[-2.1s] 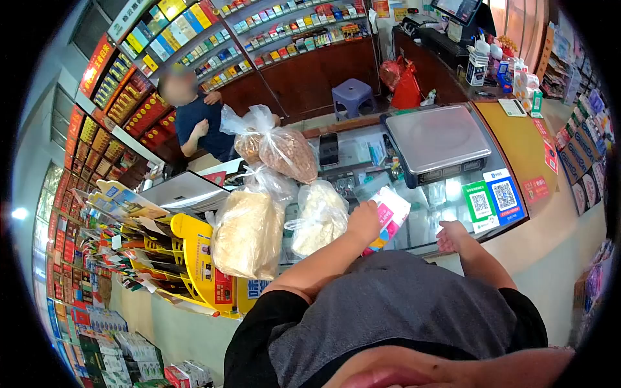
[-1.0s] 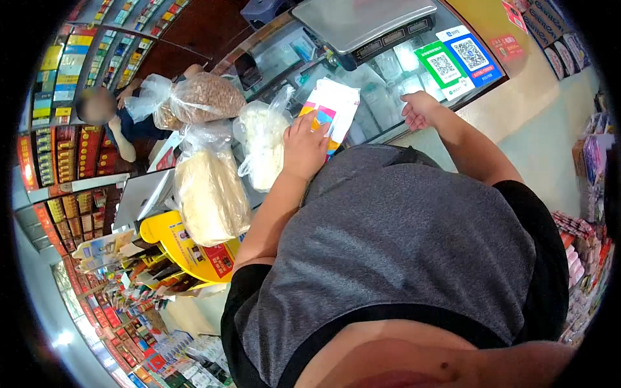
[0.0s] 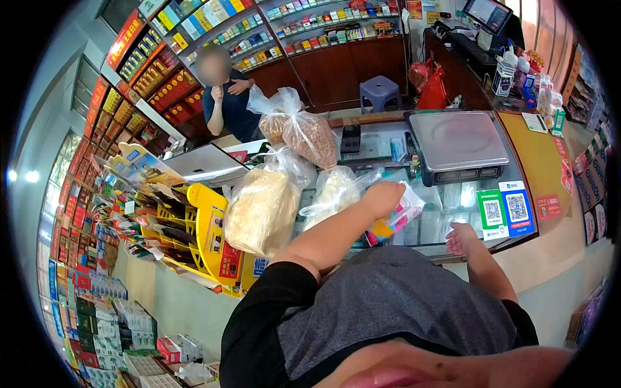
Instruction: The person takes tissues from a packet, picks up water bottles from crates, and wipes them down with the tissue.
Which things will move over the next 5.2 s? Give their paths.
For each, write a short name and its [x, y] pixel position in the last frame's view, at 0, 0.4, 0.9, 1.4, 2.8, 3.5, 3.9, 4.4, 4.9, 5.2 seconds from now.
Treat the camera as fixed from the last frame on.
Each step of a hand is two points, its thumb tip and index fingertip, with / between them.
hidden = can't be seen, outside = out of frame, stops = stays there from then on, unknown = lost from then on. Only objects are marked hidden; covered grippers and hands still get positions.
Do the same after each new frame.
colorful tissue packet: [396, 213] [378, 217] [379, 217] [381, 217] [379, 218] [379, 218] [379, 218] [379, 218] [379, 218] hidden
white tissue: hidden hidden hidden hidden [373, 188] [333, 200] [350, 262] [480, 314] [540, 328] [571, 306]
left hand: [394, 199]/[395, 193] [370, 198]/[369, 186] [377, 202]/[376, 202] [381, 207]/[385, 203] [372, 196]/[372, 187] [304, 175]/[316, 165] [328, 225]/[334, 222] [462, 322]/[470, 314] [539, 329]/[543, 329] [569, 299]/[570, 303]
right hand: [452, 224]/[447, 238] [451, 223]/[447, 238] [452, 224]/[448, 239] [452, 223]/[447, 239] [453, 226]/[448, 238] [339, 232]/[349, 177] [364, 270]/[363, 251] [491, 298]/[489, 294] [549, 313]/[546, 310] [579, 296]/[577, 297]

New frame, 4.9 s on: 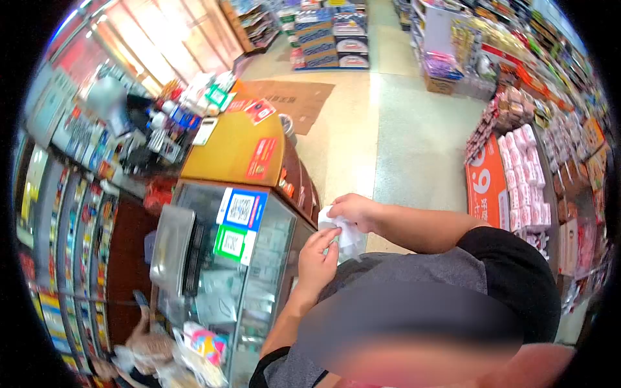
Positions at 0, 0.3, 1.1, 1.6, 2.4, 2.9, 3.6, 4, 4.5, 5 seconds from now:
white tissue: [342, 233] [346, 162] [337, 41] [305, 16] outside outside outside outside [293, 0] outside
clear water bottle with white and red label: hidden hidden hidden hidden hidden [313, 16] [313, 16] [312, 15] [314, 18] outside
left hand: [334, 243]/[339, 233] [334, 167]/[341, 165] [331, 33]/[338, 35] [294, 21]/[302, 20] outside outside outside outside outside/[290, 1] outside
right hand: [329, 214]/[327, 216] [338, 146]/[338, 151] [337, 41]/[328, 39] [305, 22]/[306, 11] [298, 0]/outside [299, 0]/[300, 1] outside [311, 9]/[312, 9] [312, 11]/[312, 12] outside

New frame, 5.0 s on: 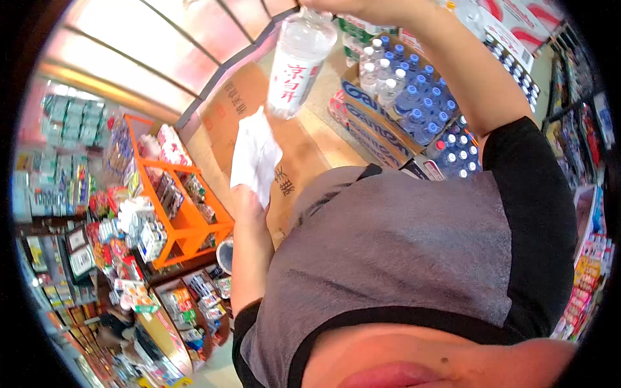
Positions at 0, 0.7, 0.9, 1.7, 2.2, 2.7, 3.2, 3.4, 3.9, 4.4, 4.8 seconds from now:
white tissue: [255, 155] [144, 207] [153, 231] [165, 301] [151, 283] [134, 260] [125, 226] [129, 206] [139, 152] [140, 131] [126, 133]
clear water bottle with white and red label: [299, 66] [186, 195] [176, 218] [221, 244] [216, 223] [200, 214] [192, 183] [205, 182] [209, 153] [195, 144] [206, 160]
left hand: [250, 150]/[252, 120] [138, 231]/[136, 192] [146, 267]/[136, 230] [174, 327]/[154, 272] [148, 287]/[133, 251] [124, 274]/[124, 236] [120, 239]/[119, 197] [120, 232]/[129, 178] [129, 159]/[140, 129] [129, 144]/[139, 117] [105, 164]/[129, 111]
right hand: outside [132, 175]/[113, 151] [237, 219]/[187, 193] [232, 185]/[230, 223] [251, 197]/[201, 196] [240, 193]/[204, 192] [228, 146]/[190, 132] [264, 155]/[225, 158] [254, 140]/[231, 124] [243, 128]/[225, 103] [278, 130]/[239, 162]

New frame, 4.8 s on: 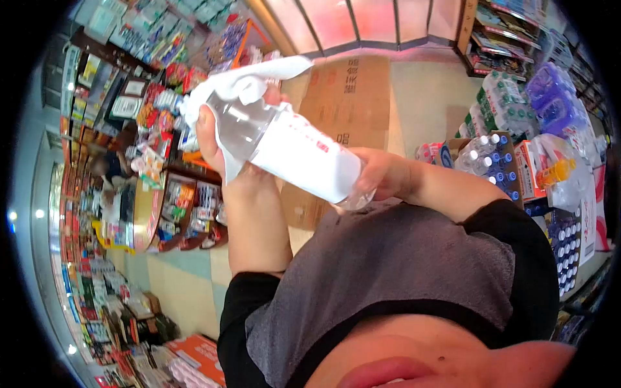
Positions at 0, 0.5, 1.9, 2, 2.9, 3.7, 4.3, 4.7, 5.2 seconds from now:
white tissue: [233, 97] [231, 104] [292, 67] [292, 67] [277, 71] [260, 147] [280, 143] [299, 140] [305, 145]
clear water bottle with white and red label: [289, 150] [295, 154] [341, 146] [342, 147] [343, 150] [261, 163] [271, 163] [284, 165] [284, 170]
left hand: [196, 112]/[247, 76] [174, 112]/[235, 73] [253, 53]/[306, 43] [255, 53]/[313, 46] [239, 63]/[283, 45] [201, 195]/[251, 111] [203, 176]/[274, 110] [212, 167]/[286, 109] [211, 173]/[289, 121]
right hand: [361, 191]/[313, 179] [370, 182]/[319, 187] [412, 189]/[351, 180] [412, 190]/[352, 187] [423, 185]/[358, 194] [339, 214]/[336, 149] [325, 223]/[324, 187] [328, 227]/[331, 190] [330, 229]/[328, 196]

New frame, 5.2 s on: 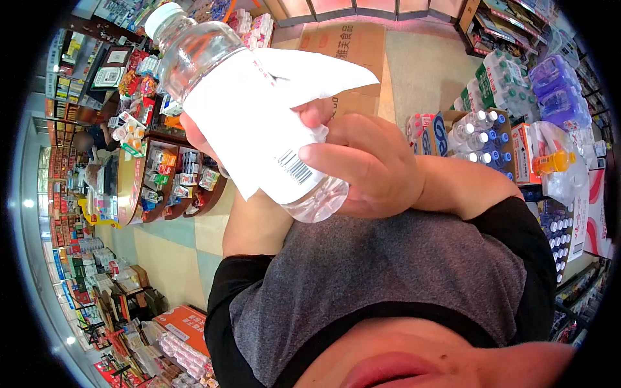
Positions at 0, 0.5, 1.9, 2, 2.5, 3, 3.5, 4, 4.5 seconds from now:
white tissue: [281, 87] [284, 75] [282, 84] [286, 85] [273, 60] [251, 46] [358, 110] [389, 96] [388, 108]
clear water bottle with white and red label: [252, 116] [254, 115] [243, 122] [243, 124] [245, 109] [258, 97] [425, 110] [502, 159] [467, 181]
left hand: [170, 126]/[262, 57] [168, 117]/[258, 48] [166, 142]/[255, 56] [164, 147]/[261, 57] [173, 125]/[240, 48] [162, 122]/[235, 33] [397, 134]/[400, 95] [397, 123]/[391, 87] [383, 144]/[408, 94]
right hand: [309, 191]/[306, 148] [304, 184]/[309, 127] [312, 188]/[304, 147] [312, 188]/[306, 152] [314, 177]/[317, 106] [352, 121]/[309, 150] [414, 103]/[424, 95] [515, 153]/[517, 152] [467, 184]/[471, 180]

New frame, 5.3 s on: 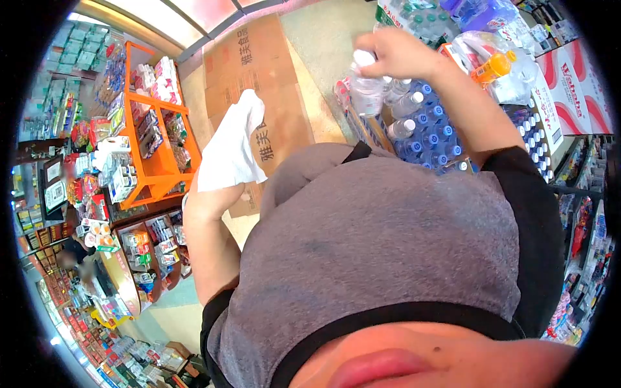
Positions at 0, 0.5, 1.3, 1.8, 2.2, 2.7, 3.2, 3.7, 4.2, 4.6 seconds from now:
white tissue: [233, 145] [160, 180] [113, 190] [96, 188] [108, 233] [107, 227] [98, 254] [103, 237] [114, 218] [150, 188]
clear water bottle with white and red label: [367, 87] [186, 148] [141, 177] [140, 185] [169, 231] [151, 189] [155, 213] [175, 217] [180, 189] [205, 160]
left hand: [253, 151]/[251, 110] [188, 162]/[175, 95] [109, 208]/[104, 165] [93, 232]/[84, 177] [103, 263]/[88, 229] [85, 225]/[90, 181] [90, 267]/[89, 223] [87, 268]/[88, 204] [96, 216]/[101, 186] [187, 176]/[177, 127]
right hand: [359, 68]/[365, 53] [102, 146]/[134, 108] [162, 179]/[132, 120] [209, 182]/[173, 143] [242, 212]/[217, 228] [211, 173]/[178, 141] [219, 200]/[185, 168] [260, 187]/[219, 197] [265, 188]/[223, 151] [267, 203]/[234, 169]

